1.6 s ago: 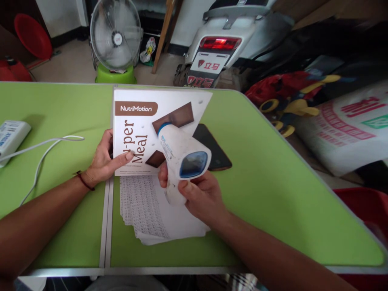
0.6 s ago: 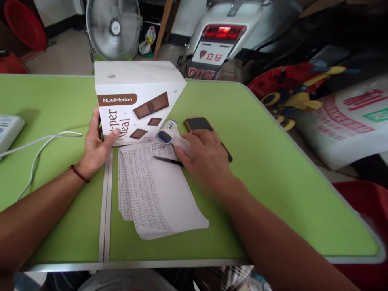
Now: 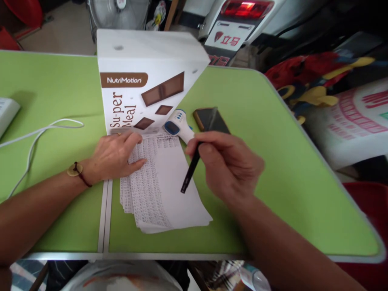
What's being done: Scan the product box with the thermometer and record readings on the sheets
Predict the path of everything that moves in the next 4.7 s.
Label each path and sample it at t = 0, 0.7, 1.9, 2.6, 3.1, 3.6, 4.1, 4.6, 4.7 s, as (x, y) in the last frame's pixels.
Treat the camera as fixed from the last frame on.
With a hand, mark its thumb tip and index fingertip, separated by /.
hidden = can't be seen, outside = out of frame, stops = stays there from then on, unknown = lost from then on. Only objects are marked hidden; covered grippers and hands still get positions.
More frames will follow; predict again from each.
black pen: (195, 160) (201, 171) (197, 168) (197, 170) (197, 170) (200, 168) (202, 169) (199, 168) (199, 168)
left hand: (143, 159)/(138, 144) (147, 174)/(138, 146) (144, 165)/(139, 147) stops
right hand: (193, 150)/(186, 137) (161, 164)/(157, 162) (160, 160)/(156, 162) (160, 162)/(156, 164) (160, 162)/(155, 163) (162, 162)/(158, 163) stops

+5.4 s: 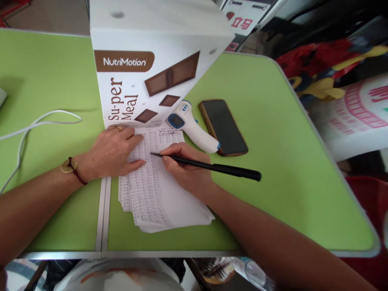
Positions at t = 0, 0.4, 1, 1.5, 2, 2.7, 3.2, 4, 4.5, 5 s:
black pen: (206, 166) (204, 166) (181, 161) (167, 163) (195, 175) (193, 169) (192, 171) (195, 169) stops
left hand: (141, 159)/(139, 141) (142, 159)/(138, 141) (141, 145)/(137, 132) (126, 116)/(83, 71) (137, 132)/(97, 78) (131, 141)/(122, 160) (143, 158)/(135, 159) (141, 165)/(134, 151) stops
right hand: (166, 157)/(162, 158) (163, 157)/(160, 158) (176, 146)/(161, 141) (171, 148)/(157, 143) (161, 158)/(156, 159) (159, 158)/(154, 158) (159, 160)/(155, 162) (161, 157)/(158, 158) stops

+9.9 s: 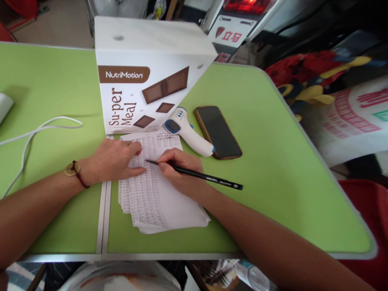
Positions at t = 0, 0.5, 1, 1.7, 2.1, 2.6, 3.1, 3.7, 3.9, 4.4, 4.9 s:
white NutriMotion product box: (149, 76) (149, 76) (149, 76) (149, 76) (149, 76) (144, 84) (155, 108) (156, 109) stops
white and blue infrared thermometer: (187, 133) (187, 133) (187, 133) (187, 133) (187, 133) (182, 128) (186, 138) (195, 167) (180, 167) (182, 165) (189, 155)
black pen: (195, 174) (195, 175) (196, 173) (198, 175) (166, 175) (177, 174) stops
left hand: (141, 168)/(134, 154) (141, 169)/(134, 154) (141, 168)/(134, 153) (141, 168)/(134, 154) (138, 143)/(125, 134) (133, 127)/(109, 92) (138, 132)/(122, 114) (138, 133)/(124, 117) (139, 132)/(123, 117) (141, 132)/(125, 117) (143, 135)/(126, 118)
right hand: (160, 165)/(159, 167) (162, 165)/(159, 168) (163, 163)/(161, 165) (164, 163)/(161, 166) (169, 158)/(152, 155) (181, 140)/(185, 125) unknown

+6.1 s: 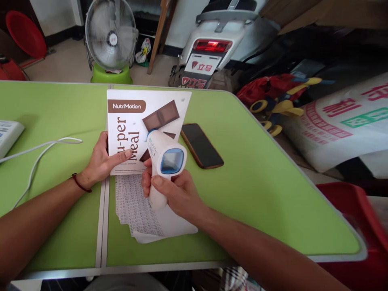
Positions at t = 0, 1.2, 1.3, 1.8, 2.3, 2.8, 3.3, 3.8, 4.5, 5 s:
white NutriMotion product box: (145, 130) (129, 113) (130, 116) (130, 113) (133, 108) stops
white and blue infrared thermometer: (162, 165) (180, 149) (176, 151) (171, 149) (176, 150) stops
black pen: (170, 185) (170, 185) (170, 185) (170, 185) (160, 168) (181, 185) (188, 175) (187, 170) stops
left hand: (134, 151)/(122, 138) (121, 137)/(108, 126) (121, 137)/(107, 124) (120, 138)/(106, 120) unknown
right hand: (149, 177)/(150, 180) (170, 164)/(177, 148) (170, 162)/(175, 150) (169, 158)/(173, 149) (158, 167)/(150, 158) (162, 169)/(158, 157) (155, 166)/(153, 164) stops

